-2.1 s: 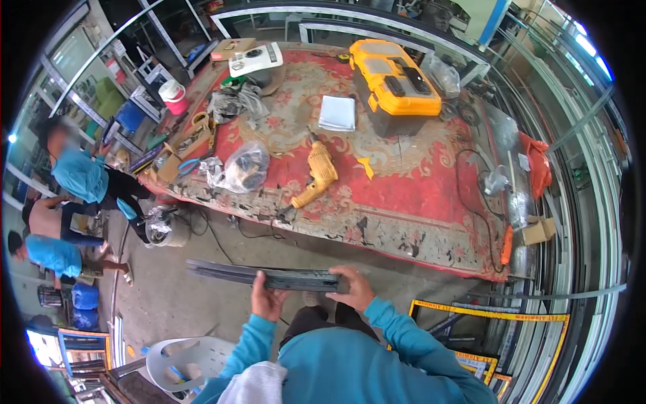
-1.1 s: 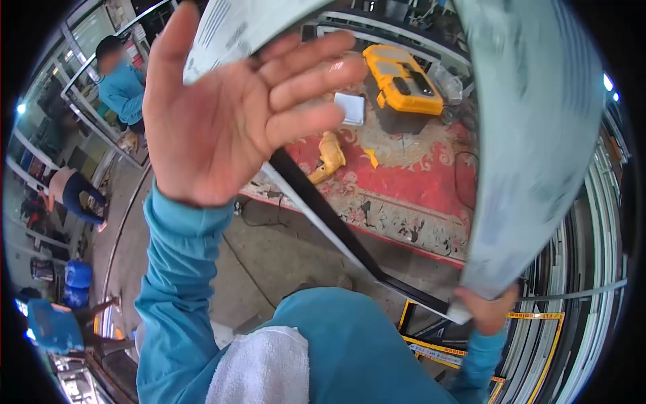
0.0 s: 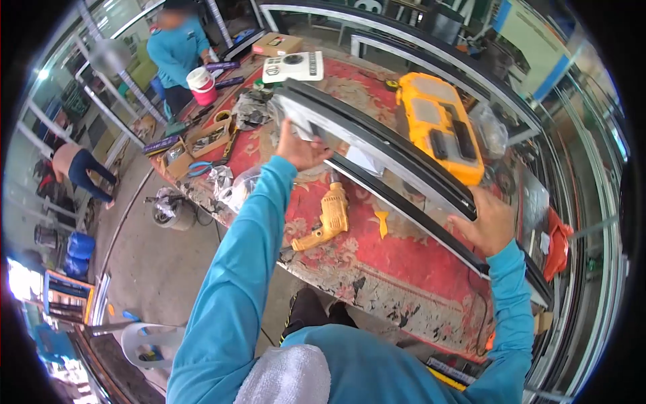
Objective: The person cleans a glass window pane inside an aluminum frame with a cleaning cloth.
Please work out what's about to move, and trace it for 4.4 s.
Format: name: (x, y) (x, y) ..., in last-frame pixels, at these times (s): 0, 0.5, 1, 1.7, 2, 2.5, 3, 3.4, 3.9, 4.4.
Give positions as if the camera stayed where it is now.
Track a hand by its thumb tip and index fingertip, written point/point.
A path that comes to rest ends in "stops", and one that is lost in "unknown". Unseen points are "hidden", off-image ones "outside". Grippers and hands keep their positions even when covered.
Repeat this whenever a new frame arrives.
black and white aluminum window frame: (399, 177) (395, 168) (357, 195) (360, 249) (366, 251) (361, 239) stops
yellow electric drill: (332, 216) (334, 206) (252, 275) (234, 171) (239, 163) (236, 168) stops
white spiral notebook: (365, 160) (365, 160) (365, 160) (365, 160) (365, 160) (365, 160) (368, 150) (364, 141) (437, 102) (428, 92)
left hand: (289, 115)/(325, 135) (346, 211)/(319, 200) (255, 271)/(249, 258) (239, 180)/(237, 158) (240, 171)/(242, 148) (237, 182)/(233, 168) (226, 325)/(222, 327) (261, 292)/(255, 296) (247, 329)/(246, 339) (241, 300)/(247, 314)
right hand: (457, 219)/(472, 188) (444, 191)/(455, 165) (426, 248)/(432, 217) (350, 323)/(353, 299) (350, 327)/(352, 300) (350, 293)/(363, 276) (376, 165)/(385, 161) (370, 141)/(382, 137) (450, 107)/(455, 101) (356, 144)/(352, 132)

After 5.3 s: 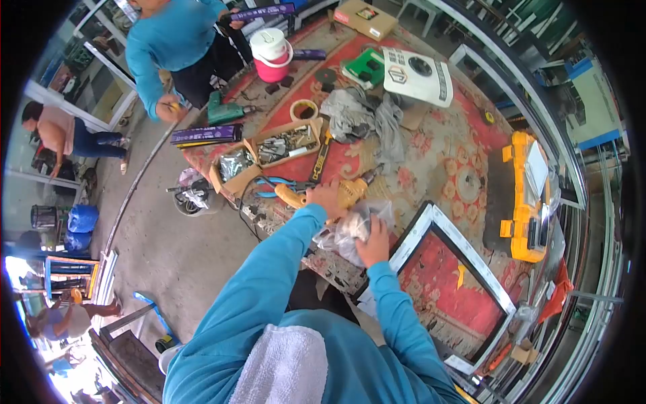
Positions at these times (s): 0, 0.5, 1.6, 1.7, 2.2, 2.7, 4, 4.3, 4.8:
clear plastic bag with dark contents: (356, 230) (397, 247) (363, 245) (362, 244) (366, 248) (367, 250) (376, 251) (374, 251) (363, 251)
left hand: (346, 214)/(335, 183) (372, 226)/(367, 211) (333, 249)/(347, 236) (330, 245)/(348, 241) (331, 258)/(342, 220) (330, 259)/(342, 216) (328, 266)/(352, 243) (315, 264)/(339, 236) (304, 260)/(326, 234)
right hand: (358, 240)/(375, 215) (417, 253)/(418, 238) (397, 256)/(397, 248) (395, 256)/(392, 246) (416, 270)/(413, 237) (422, 277)/(411, 247) (428, 266)/(434, 251) (434, 262)/(439, 248) (410, 269)/(410, 252)

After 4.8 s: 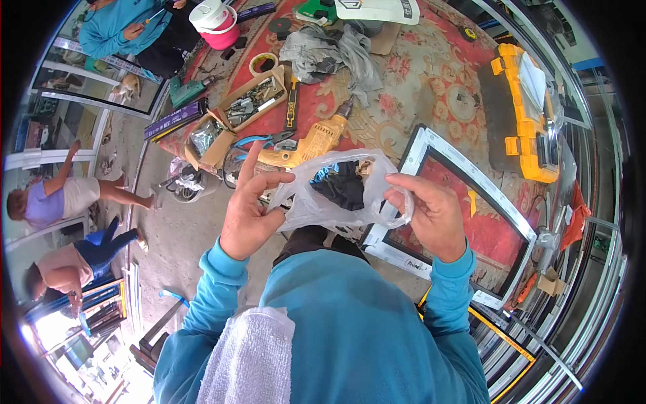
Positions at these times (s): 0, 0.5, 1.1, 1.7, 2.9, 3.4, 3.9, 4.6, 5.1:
clear plastic bag with dark contents: (341, 188) (346, 167) (367, 154) (322, 204) (313, 124) (325, 180) (298, 170) (281, 167) (280, 168)
left hand: (275, 211)/(290, 178) (322, 183)/(335, 149) (373, 174)/(365, 130) (352, 176)/(356, 145) (304, 111)/(293, 117) (329, 174)/(326, 163) (326, 171)/(325, 142) (278, 160)/(281, 146) (284, 159)/(283, 147)
right hand: (397, 199)/(391, 178) (343, 198)/(333, 162) (272, 198)/(262, 174) (432, 87)/(412, 68) (299, 184)/(299, 174) (338, 136)/(337, 133) (302, 140)/(301, 130) (281, 128)/(287, 125) (308, 124)/(312, 127)

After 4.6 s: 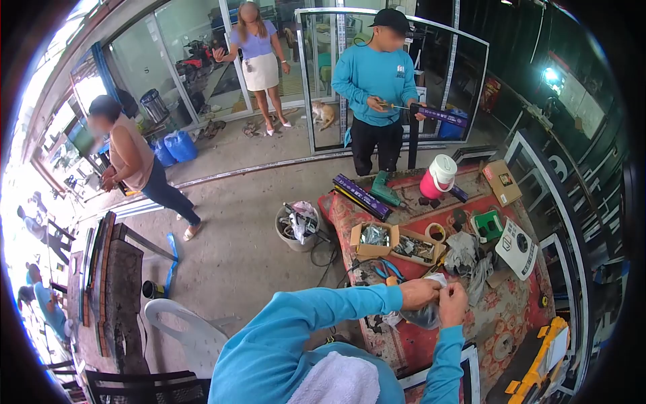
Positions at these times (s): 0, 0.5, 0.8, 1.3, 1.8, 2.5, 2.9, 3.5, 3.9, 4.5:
clear plastic bag with dark contents: (425, 306) (428, 307) (433, 309) (431, 318) (432, 320) (432, 319) (426, 313) (400, 238) (373, 229) (347, 219)
left hand: (430, 302)/(437, 297) (443, 306)/(452, 302) (450, 308)/(458, 301) (453, 306)/(458, 298) (454, 301)/(467, 290) (449, 303)/(457, 271) (437, 297)/(449, 265) (386, 229)/(393, 222) (356, 221)/(370, 219) (334, 215)/(350, 212)
right hand: (445, 289)/(447, 291) (456, 299)/(454, 302) (457, 305)/(461, 298) (453, 308)/(448, 301) (453, 308)/(456, 300) (447, 310)/(447, 300) (436, 309)/(442, 294) (474, 323)/(465, 315) (467, 334)/(456, 329) (463, 339)/(452, 335)

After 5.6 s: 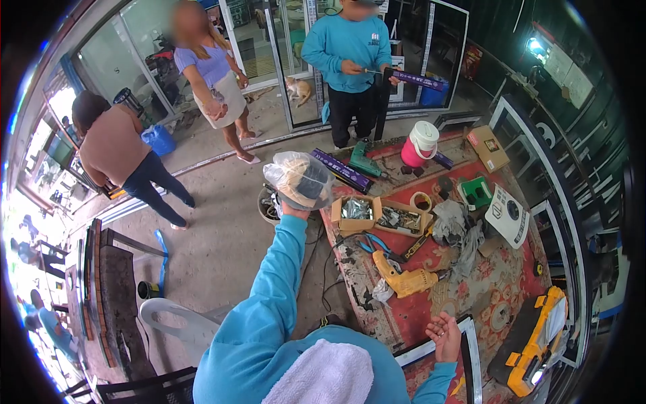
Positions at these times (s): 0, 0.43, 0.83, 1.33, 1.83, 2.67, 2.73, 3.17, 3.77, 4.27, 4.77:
clear plastic bag with dark contents: (301, 181) (281, 177) (273, 175) (263, 177) (258, 176) (284, 170) (247, 29) (247, 29) (247, 29) hidden hidden
left hand: (284, 181)/(296, 170) (287, 186)/(286, 176) (261, 182)/(271, 174) (253, 180)/(263, 173) (253, 178)/(256, 171) (271, 168)/(265, 161) (271, 164)/(263, 156) (303, 202)/(301, 202) (315, 283)/(312, 283) (307, 310)/(301, 310) (268, 360)/(266, 361)

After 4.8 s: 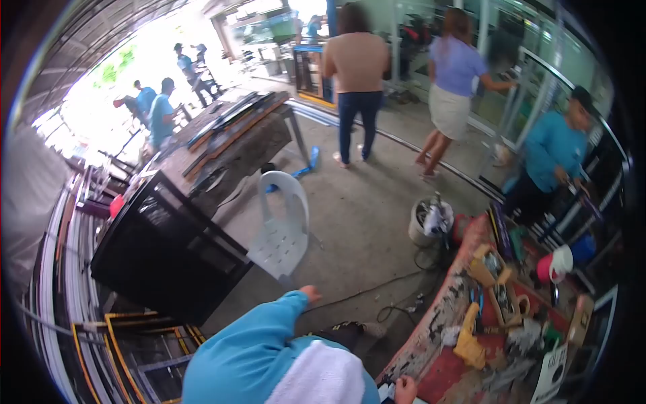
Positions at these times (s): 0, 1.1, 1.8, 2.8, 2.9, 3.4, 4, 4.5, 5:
black and white aluminum window frame: (496, 372) (496, 372) (496, 372) outside outside outside outside outside outside
left hand: (322, 298)/(318, 297) (303, 337)/(303, 334) (308, 361)/(310, 360) outside/(416, 392) outside/(421, 391) (423, 380)/(438, 362) (417, 380)/(426, 373) (308, 374)/(306, 365) (319, 380)/(316, 373)
right hand: (400, 378)/(403, 377) (381, 403)/(389, 400) outside outside outside outside outside outside outside

